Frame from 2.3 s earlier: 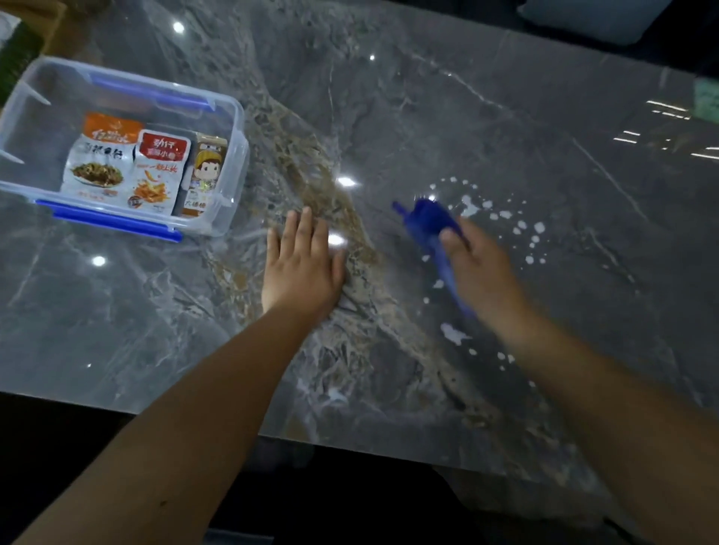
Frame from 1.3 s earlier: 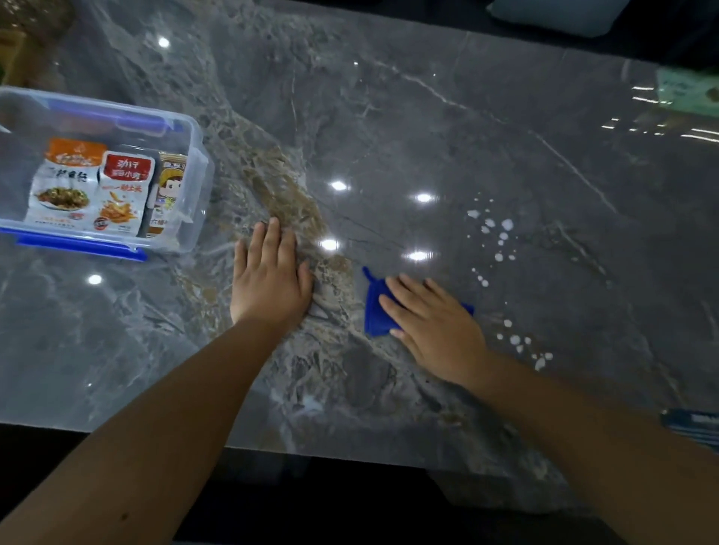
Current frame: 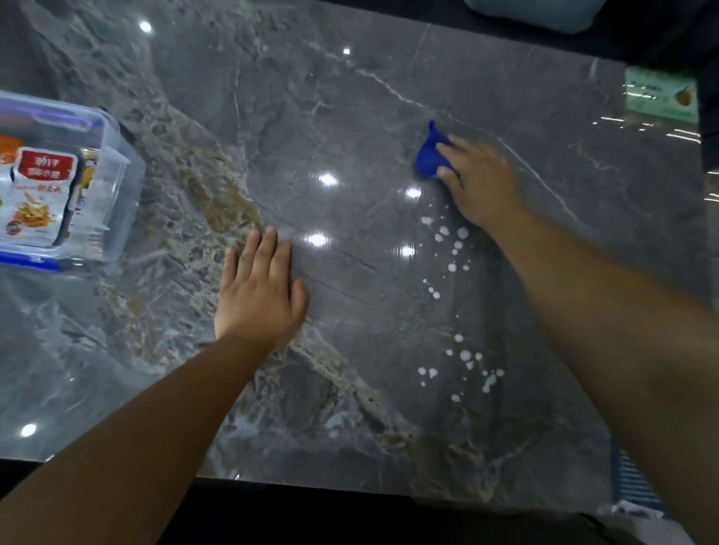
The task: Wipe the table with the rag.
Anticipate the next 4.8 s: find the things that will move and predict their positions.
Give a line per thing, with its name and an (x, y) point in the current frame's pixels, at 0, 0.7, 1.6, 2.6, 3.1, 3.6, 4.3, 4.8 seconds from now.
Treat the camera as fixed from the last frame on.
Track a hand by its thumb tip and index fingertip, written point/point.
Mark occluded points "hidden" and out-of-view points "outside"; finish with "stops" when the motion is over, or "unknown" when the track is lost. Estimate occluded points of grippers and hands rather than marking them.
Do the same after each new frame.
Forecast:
blue rag: (436, 156) (422, 379) (569, 195) (457, 416) (532, 402) (293, 392) (274, 325) (183, 367)
left hand: (296, 278)/(280, 241) (298, 276)/(281, 237) (297, 278)/(280, 239) (296, 278)/(279, 238) (196, 315)/(199, 288) (34, 364)/(31, 323) (17, 366)/(11, 328) (20, 363)/(11, 324)
right hand: (445, 167)/(445, 144) (419, 403)/(413, 370) (581, 210)/(584, 190) (455, 439)/(453, 405) (520, 417)/(552, 397) (276, 418)/(308, 378) (280, 347)/(285, 318) (176, 399)/(193, 355)

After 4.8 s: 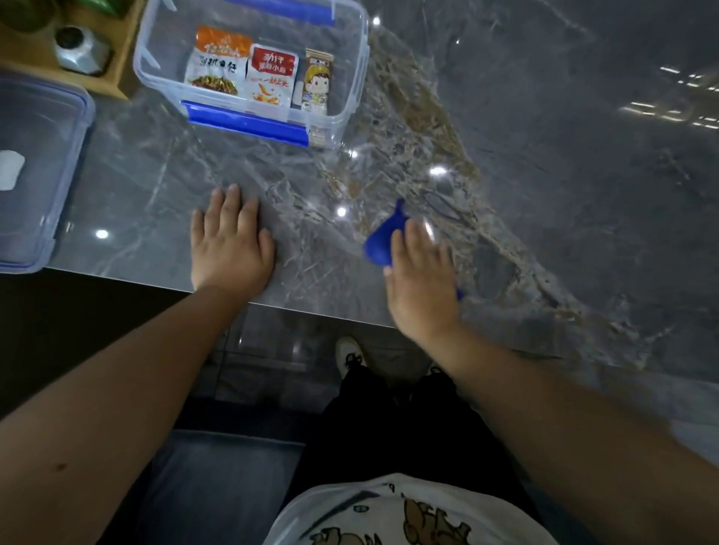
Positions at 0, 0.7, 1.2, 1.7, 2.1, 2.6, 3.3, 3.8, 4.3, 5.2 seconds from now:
blue rag: (393, 243) (429, 213) (283, 266) (309, 376) (404, 312) (623, 316) outside outside outside outside
left hand: (264, 229)/(249, 199) (227, 219)/(215, 192) (225, 219)/(216, 189) (217, 214)/(216, 194) (369, 208)/(379, 233) (625, 243)/(608, 281) outside outside outside outside
right hand: (389, 267)/(398, 235) (425, 241)/(441, 209) (289, 288)/(285, 251) (313, 350)/(301, 338) (408, 270)/(381, 258) (654, 283)/(611, 257) outside outside outside outside

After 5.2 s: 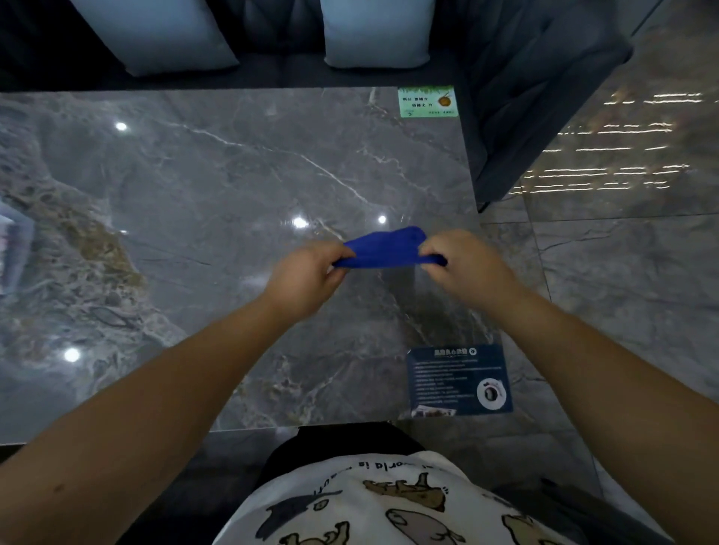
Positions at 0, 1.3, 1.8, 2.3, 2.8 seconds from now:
blue rag: (388, 249) (384, 319) (363, 318) (381, 321) (381, 321)
left hand: (341, 269)/(349, 259) (374, 341)/(368, 301) (288, 350)/(282, 333) (162, 373)/(161, 365) (67, 419)/(85, 383)
right hand: (424, 267)/(422, 261) (398, 356)/(402, 314) (369, 329)/(372, 312) (249, 349)/(260, 347) (155, 413)/(162, 389)

